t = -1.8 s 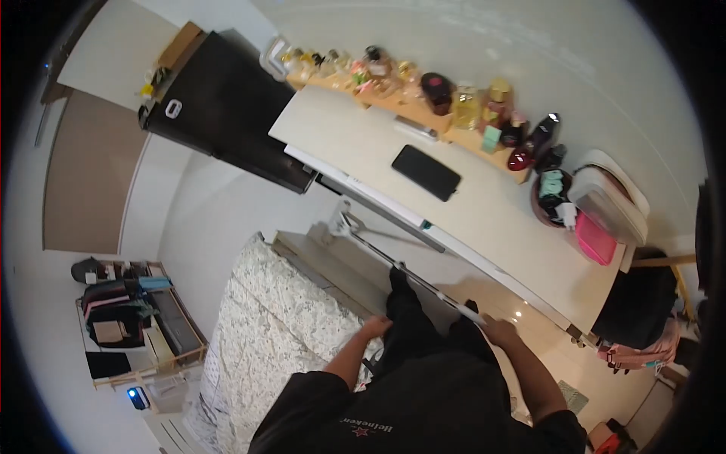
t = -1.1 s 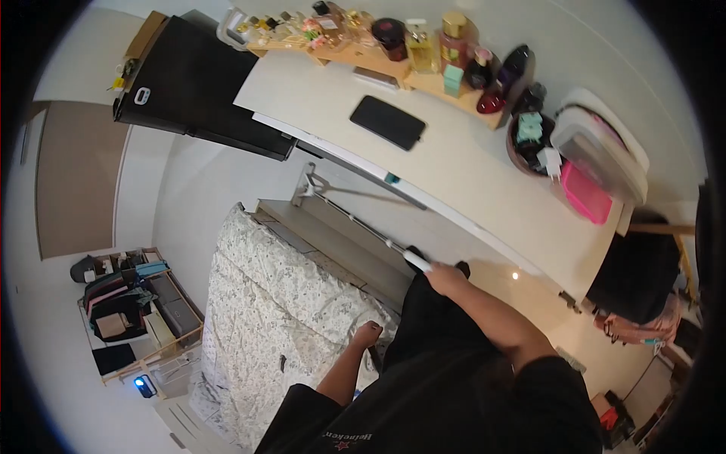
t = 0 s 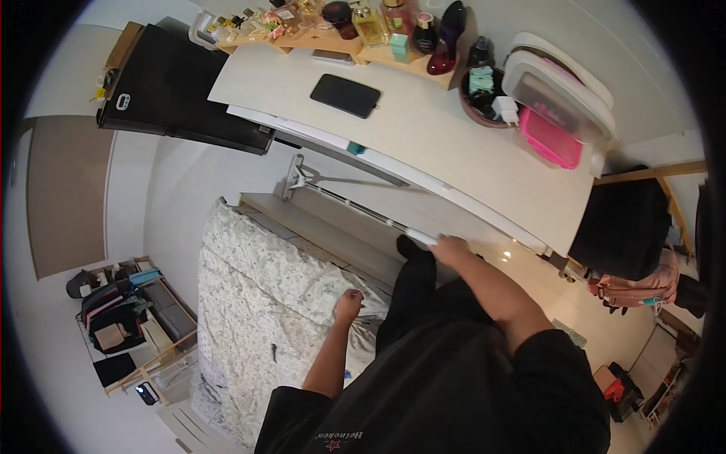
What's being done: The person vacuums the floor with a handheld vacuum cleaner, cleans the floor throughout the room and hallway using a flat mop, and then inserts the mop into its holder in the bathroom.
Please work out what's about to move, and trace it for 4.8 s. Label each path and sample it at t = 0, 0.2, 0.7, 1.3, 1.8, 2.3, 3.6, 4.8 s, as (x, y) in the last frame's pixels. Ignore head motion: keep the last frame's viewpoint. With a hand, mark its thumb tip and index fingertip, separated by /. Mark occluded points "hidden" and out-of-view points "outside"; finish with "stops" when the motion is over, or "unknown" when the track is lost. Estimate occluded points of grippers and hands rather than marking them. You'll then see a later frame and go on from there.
white flat mop with metal pole: (357, 207) (447, 245) (412, 235) (450, 259) (352, 216) (455, 253) (540, 297) (439, 249)
left hand: (363, 294)/(361, 294) (395, 304)/(392, 303) (416, 316)/(412, 315) (387, 300)/(385, 302) (385, 301)/(384, 302) (393, 308)/(391, 309) (492, 348)/(486, 345) (439, 331)/(438, 331)
right hand: (431, 248)/(442, 244) (538, 307)/(547, 300) (502, 297)/(512, 294) (549, 334)/(561, 325) (434, 269)/(446, 264) (548, 323)/(560, 317) (603, 346)/(609, 339) (528, 308)/(540, 302)

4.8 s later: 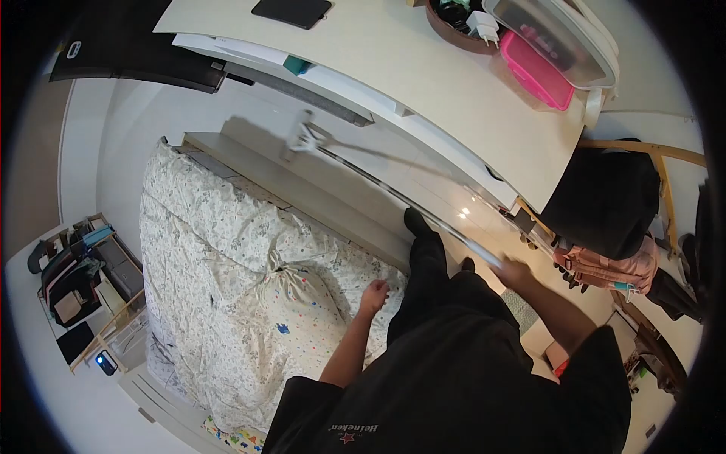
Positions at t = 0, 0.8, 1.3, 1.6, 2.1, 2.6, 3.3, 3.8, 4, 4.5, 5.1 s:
white flat mop with metal pole: (389, 191) (469, 240) (343, 161) (432, 209) (524, 279) (515, 276) (447, 242) (480, 269) (512, 298) (443, 232) (551, 306)
left hand: (387, 284)/(386, 284) (396, 279)/(394, 280) (396, 290)/(394, 290) (417, 315)/(412, 312) (470, 334)/(458, 324) (470, 339)/(458, 328) (432, 350)/(424, 344) (442, 335)/(436, 329) (434, 336)/(429, 332) (445, 334)/(438, 327) (456, 350)/(450, 347)
right hand: (489, 268)/(503, 263) (560, 336)/(572, 332) (407, 213)/(417, 212) (496, 257)/(504, 251) (571, 341)/(576, 336) (548, 331)/(551, 328) (487, 290)/(489, 285) (545, 342)/(550, 336) (569, 373)/(574, 370) (486, 274)/(486, 271) (589, 358)/(593, 353)

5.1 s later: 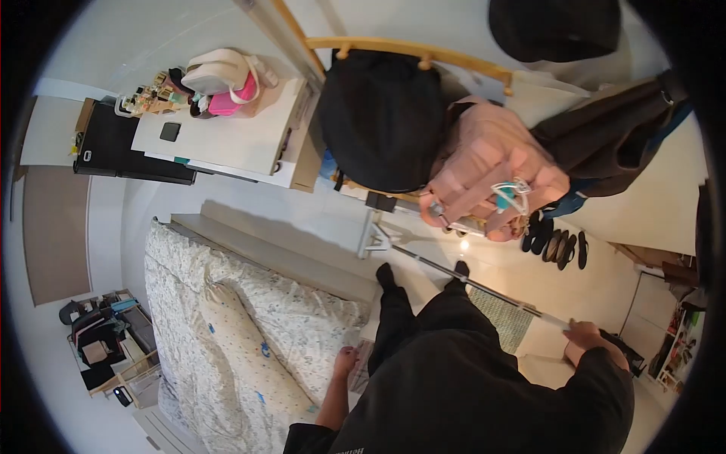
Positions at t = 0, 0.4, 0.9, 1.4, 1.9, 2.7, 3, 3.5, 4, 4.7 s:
white flat mop with metal pole: (465, 279) (408, 255) (518, 304) (454, 279) (555, 307) (466, 295) (481, 291) (452, 281) (365, 238) (260, 226)
left hand: (356, 348)/(354, 348) (417, 336)/(410, 331) (408, 340)/(405, 337) (424, 351)/(420, 349) (495, 354)/(487, 352) (480, 353)/(472, 349) (435, 355)/(431, 353) (409, 357)/(403, 355) (372, 323)/(371, 321) (320, 318)/(323, 317)
right hand: (559, 331)/(568, 322) (482, 292)/(489, 285) (595, 350)/(603, 344) (518, 316)/(526, 312) (610, 343)/(615, 336) (509, 326)/(513, 320) (565, 332)/(571, 324) (541, 326)/(550, 321) (462, 272)/(475, 262) (313, 251)/(323, 242)

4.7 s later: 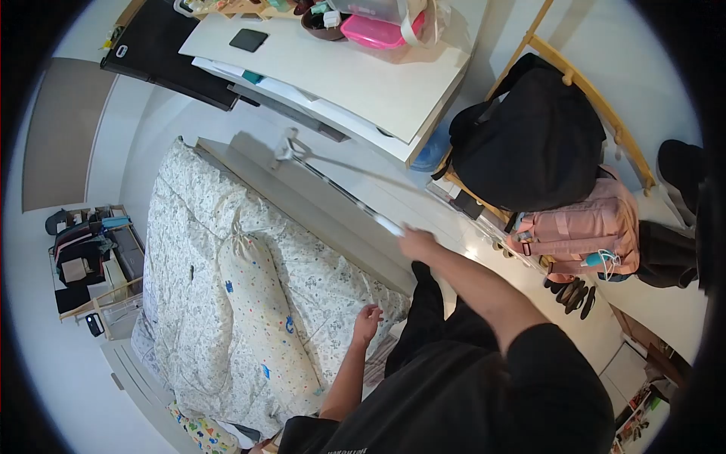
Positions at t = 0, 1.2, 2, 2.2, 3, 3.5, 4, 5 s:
white flat mop with metal pole: (340, 190) (471, 266) (579, 364) (585, 386) outside outside outside outside
left hand: (378, 310)/(377, 308) (472, 285)/(470, 279) (559, 380)/(561, 377) (555, 409)/(557, 407) outside (502, 412)/(503, 407) (485, 314)/(484, 303) (499, 330)/(498, 323)
right hand: (401, 239)/(409, 231) (523, 347)/(513, 335) (615, 429)/(603, 433) outside unknown

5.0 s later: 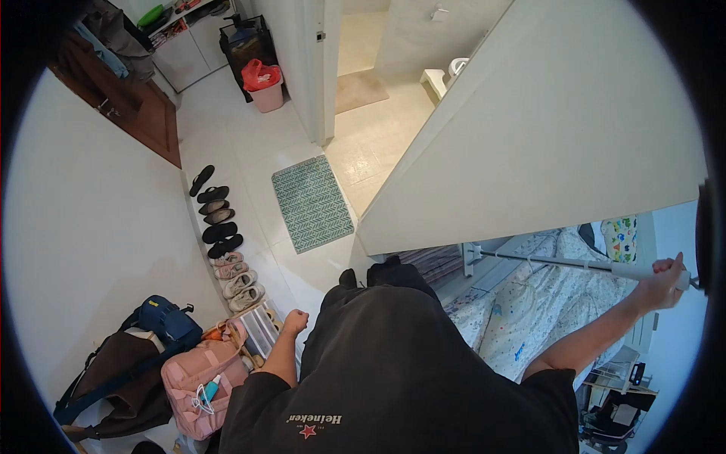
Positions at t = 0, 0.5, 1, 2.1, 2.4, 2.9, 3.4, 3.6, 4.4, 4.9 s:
white flat mop with metal pole: (556, 261) (554, 225) (527, 268) (521, 230) (508, 256) (528, 228) (497, 279) (507, 257) (485, 282) (489, 271)
left hand: (306, 313)/(306, 319) (317, 295)/(316, 297) (343, 290)/(340, 292) (539, 214)/(574, 207) (537, 188)/(562, 175) (539, 199)/(560, 189) (514, 203)/(530, 192) (514, 210)/(530, 201) (536, 217)/(550, 204) (536, 211)/(554, 207)
right hand: (678, 254)/(670, 262) (600, 203)/(595, 205) (517, 302)/(522, 296) (493, 256)/(494, 256) (481, 310)/(482, 305) (500, 252)/(496, 251) (465, 352)/(464, 346) (476, 299)/(475, 293) (449, 349)/(449, 341) (453, 321)/(460, 315)

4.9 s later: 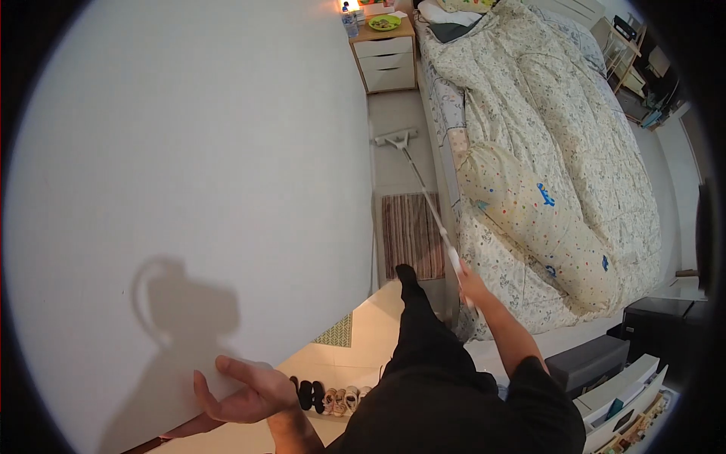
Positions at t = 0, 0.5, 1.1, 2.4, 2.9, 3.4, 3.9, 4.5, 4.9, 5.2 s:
white flat mop with metal pole: (429, 202) (438, 225) (406, 167) (418, 391) outside outside outside (160, 409) (154, 391) (161, 375)
left hand: (215, 360)/(193, 370) (218, 359)/(197, 368) (215, 362)/(195, 367) (340, 428)/(309, 435) outside outside outside (151, 399)/(158, 403) (168, 370)/(169, 372) (181, 359)/(181, 358)
right hand: (461, 274)/(461, 259) (469, 305)/(468, 290) (424, 230)/(425, 211) unknown

